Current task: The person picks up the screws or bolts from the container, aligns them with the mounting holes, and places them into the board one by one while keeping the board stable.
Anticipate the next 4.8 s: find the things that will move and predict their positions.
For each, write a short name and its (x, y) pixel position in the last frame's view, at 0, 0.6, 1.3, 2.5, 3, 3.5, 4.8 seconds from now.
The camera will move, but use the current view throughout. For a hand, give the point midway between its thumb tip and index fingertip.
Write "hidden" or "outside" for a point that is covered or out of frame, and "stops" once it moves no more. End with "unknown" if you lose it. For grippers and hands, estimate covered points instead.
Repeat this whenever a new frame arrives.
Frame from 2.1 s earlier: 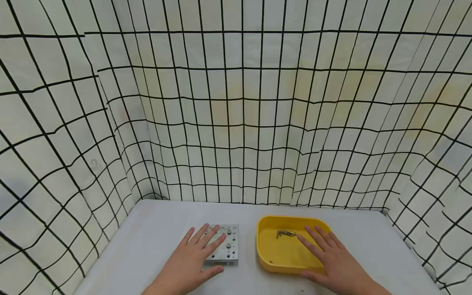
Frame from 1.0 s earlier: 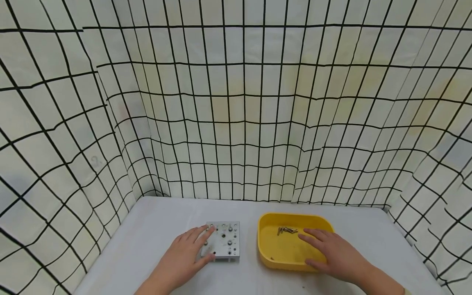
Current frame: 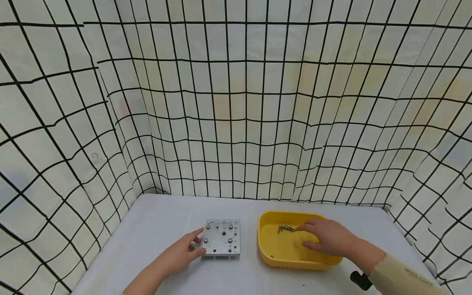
right hand: (290, 236) (284, 229) (273, 229) (272, 230) (279, 230) (278, 230) (251, 222)

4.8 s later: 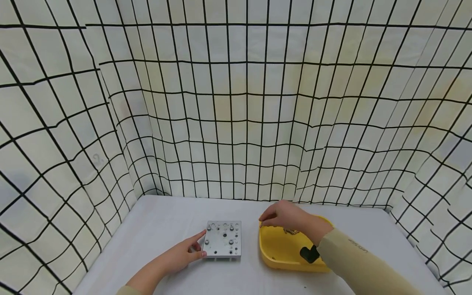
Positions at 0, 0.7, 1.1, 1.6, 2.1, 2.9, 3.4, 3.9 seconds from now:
small metal screw: (260, 226) (232, 236) (223, 247) (216, 250) stops
right hand: (252, 223) (223, 235) (214, 243) (207, 247) (207, 248) (203, 252) (214, 237) (248, 224)

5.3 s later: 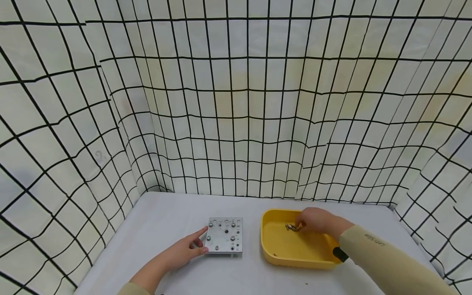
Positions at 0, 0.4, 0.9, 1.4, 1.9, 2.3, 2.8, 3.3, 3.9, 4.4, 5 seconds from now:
small metal screw: hidden hidden hidden hidden (300, 226) (301, 226) (290, 223) (265, 227) (237, 235) (233, 244) (232, 247)
right hand: (289, 230) (290, 229) (292, 230) (292, 231) (292, 227) (290, 224) (281, 222) (256, 225) (228, 233) (225, 240) (223, 245)

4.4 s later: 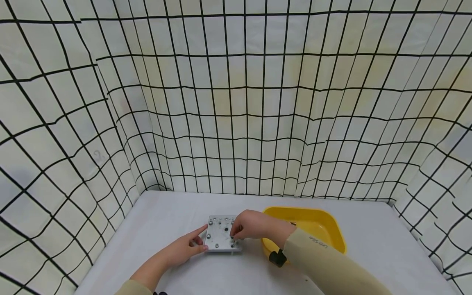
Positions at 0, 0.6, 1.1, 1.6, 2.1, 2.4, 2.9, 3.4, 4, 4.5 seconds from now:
right hand: (224, 238) (223, 243) (222, 246) (223, 239) (248, 218) (264, 218) (284, 222) (287, 226) stops

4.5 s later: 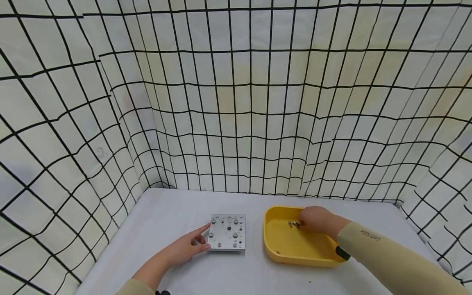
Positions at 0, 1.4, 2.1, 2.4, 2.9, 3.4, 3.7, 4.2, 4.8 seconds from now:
small metal screw: hidden hidden hidden hidden (298, 221) (284, 219) (270, 220) (239, 222) (227, 226)
right hand: (293, 226) (289, 227) (295, 227) (297, 226) (288, 222) (274, 217) (260, 217) (230, 220) (219, 226)

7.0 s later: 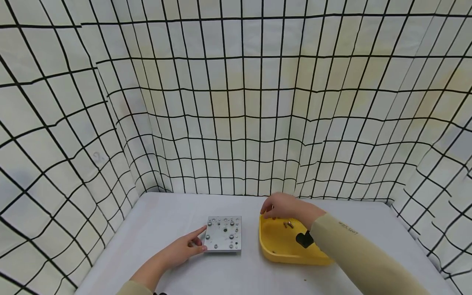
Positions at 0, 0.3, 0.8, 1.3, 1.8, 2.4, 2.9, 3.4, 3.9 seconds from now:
small metal screw: hidden hidden hidden hidden hidden hidden (297, 221) (284, 218) (254, 218)
right hand: (253, 216) (273, 215) (284, 224) (281, 226) (282, 228) (284, 226) (287, 221) (274, 217) (243, 216)

